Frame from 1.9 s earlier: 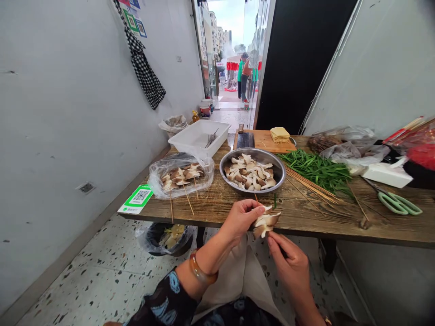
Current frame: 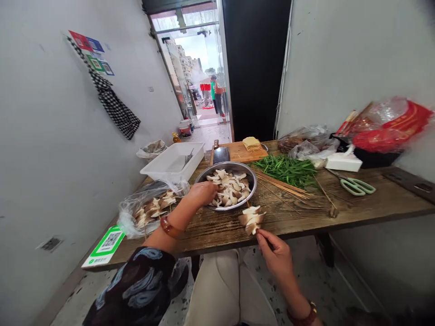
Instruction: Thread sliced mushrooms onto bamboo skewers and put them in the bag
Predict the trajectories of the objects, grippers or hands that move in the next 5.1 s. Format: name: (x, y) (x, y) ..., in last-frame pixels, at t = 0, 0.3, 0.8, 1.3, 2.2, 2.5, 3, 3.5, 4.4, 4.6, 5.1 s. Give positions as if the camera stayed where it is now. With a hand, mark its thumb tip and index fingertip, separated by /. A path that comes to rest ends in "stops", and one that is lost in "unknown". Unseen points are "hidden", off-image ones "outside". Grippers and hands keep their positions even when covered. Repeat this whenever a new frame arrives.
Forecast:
bamboo skewer with several mushroom slices: (251, 220) (252, 220) (255, 225) (240, 238) (232, 247) (230, 249) (227, 250) (231, 243) (229, 245) (230, 244) (255, 227)
pale mushroom slice: hidden hidden (213, 189) (212, 208) (211, 216) (211, 219) (216, 236) (223, 230) (225, 235) (226, 234) (251, 217)
left hand: (216, 194)/(216, 195) (212, 197)/(217, 195) (214, 193)/(217, 186) (212, 212)/(213, 206) (210, 221)/(210, 218) (210, 225)/(209, 224) (216, 239)/(216, 237) (220, 228)/(224, 229) (226, 229)/(223, 237) (226, 228)/(226, 233) (217, 189)/(219, 190)
right hand: (260, 235)/(255, 232) (260, 235)/(254, 230) (261, 244)/(258, 239) (249, 260)/(244, 254) (243, 267)/(237, 262) (242, 268)/(235, 265) (242, 267)/(237, 263) (241, 263)/(238, 259) (239, 262)/(232, 257) (240, 261)/(232, 257) (260, 247)/(257, 242)

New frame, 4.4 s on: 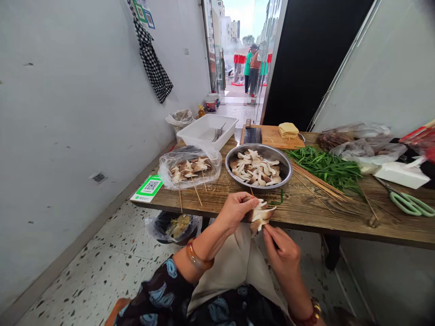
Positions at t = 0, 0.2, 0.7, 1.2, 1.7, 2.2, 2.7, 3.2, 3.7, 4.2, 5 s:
bamboo skewer with several mushroom slices: (260, 216) (260, 215) (285, 207) (285, 207) (284, 207) (272, 210) (269, 213) (269, 211) (268, 209) (265, 212) (237, 198)
pale mushroom slice: (259, 206) (260, 205) (283, 197) (282, 196) (280, 197) (268, 199) (265, 201) (265, 201) (265, 201) (263, 204) hidden
brown-capped mushroom slice: hidden hidden hidden hidden (263, 162) (262, 181) (259, 179) (267, 187) (267, 190) (264, 194) (230, 184)
left hand: (263, 200)/(255, 207) (263, 200)/(258, 205) (253, 163)/(254, 165) (260, 165)/(265, 165) (266, 161)/(264, 162) (264, 176)/(261, 179) (259, 181)/(257, 184) (261, 191)/(260, 196) (264, 188)/(265, 194) (264, 196)/(261, 203) (220, 181)/(227, 183)
right hand: (266, 232)/(258, 226) (267, 231)/(259, 226) (288, 225)/(283, 221) (291, 224)/(284, 220) (290, 226)/(283, 221) (279, 228)/(272, 224) (276, 231)/(270, 226) (277, 231)/(270, 227) (275, 230)/(268, 226) (273, 231)/(263, 228) (253, 227)/(246, 220)

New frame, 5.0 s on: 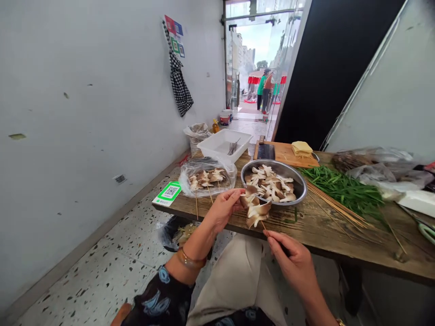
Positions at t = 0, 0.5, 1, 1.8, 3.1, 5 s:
bamboo skewer with several mushroom slices: (256, 209) (222, 180) (195, 176) (188, 182) (193, 180) (193, 176)
brown-capped mushroom slice: (249, 196) (216, 174) hidden hidden hidden hidden
left hand: (241, 192)/(246, 194) (179, 177)/(184, 179) (184, 179)/(179, 176) (181, 174)/(177, 170) (184, 169)/(184, 166) (231, 184)/(230, 175)
right hand: (270, 240)/(263, 233) (232, 200)/(230, 198) (200, 183)/(204, 187) (192, 191)/(193, 194) (185, 191)/(187, 192) (316, 205)/(313, 201)

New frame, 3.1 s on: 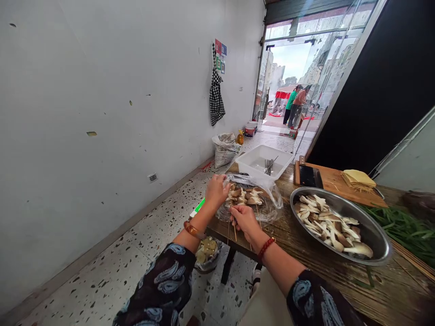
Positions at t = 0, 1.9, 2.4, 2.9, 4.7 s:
steel bowl of sliced mushrooms: (338, 225) (338, 225) (338, 225) (338, 225) (347, 232)
left hand: (228, 184)/(227, 180) (295, 218)/(289, 203) (355, 227)/(349, 217) (345, 234)/(339, 229) (315, 233)/(307, 210)
right hand: (227, 208)/(227, 209) (410, 268)/(398, 258) (390, 261)/(398, 274) (431, 281)/(414, 273) (402, 273)/(387, 262)

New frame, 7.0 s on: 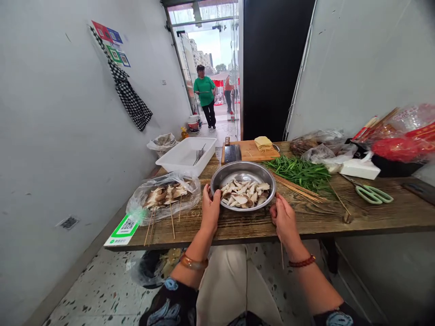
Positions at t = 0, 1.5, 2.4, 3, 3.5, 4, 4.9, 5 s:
thin bamboo skewer: (281, 252) hidden (247, 225) (249, 228) (249, 228) (253, 230) (283, 201) (281, 201)
round-capped mushroom slice: hidden (249, 182) (240, 207) (243, 212) (250, 221) (254, 222) (286, 201) (285, 201)
left hand: (218, 191)/(210, 183) (248, 184)/(247, 183) (236, 210)/(237, 210) (241, 217)/(241, 218) (246, 224)/(248, 223) (251, 224)/(251, 227) (247, 186)/(248, 188) (251, 186)/(251, 188)

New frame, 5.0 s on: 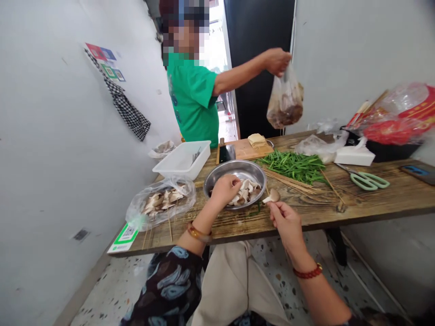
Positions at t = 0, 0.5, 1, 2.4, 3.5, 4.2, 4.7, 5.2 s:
thin bamboo skewer: (269, 197) (268, 197) (268, 199) (247, 228) (243, 250) (235, 257) (236, 248) (237, 244)
round-capped mushroom slice: (273, 196) (272, 195) (272, 198) (254, 232) (251, 255) (241, 256) (243, 249) (245, 245)
white-stemmed mushroom slice: hidden hidden (232, 180) (224, 213) (225, 237) (219, 244) (225, 248) (229, 244)
left hand: (240, 184)/(241, 186) (243, 185)/(243, 186) (237, 179)/(234, 180) (222, 215)/(224, 206) (223, 237)/(225, 235) (219, 249)/(219, 248) (224, 245)/(231, 246) (232, 241)/(235, 247)
right hand: (270, 203)/(268, 209) (269, 203)/(267, 209) (269, 206)/(267, 211) (250, 250)/(248, 252) (252, 276)/(246, 277) (241, 275)/(237, 278) (239, 269)/(237, 272) (243, 265)/(238, 261)

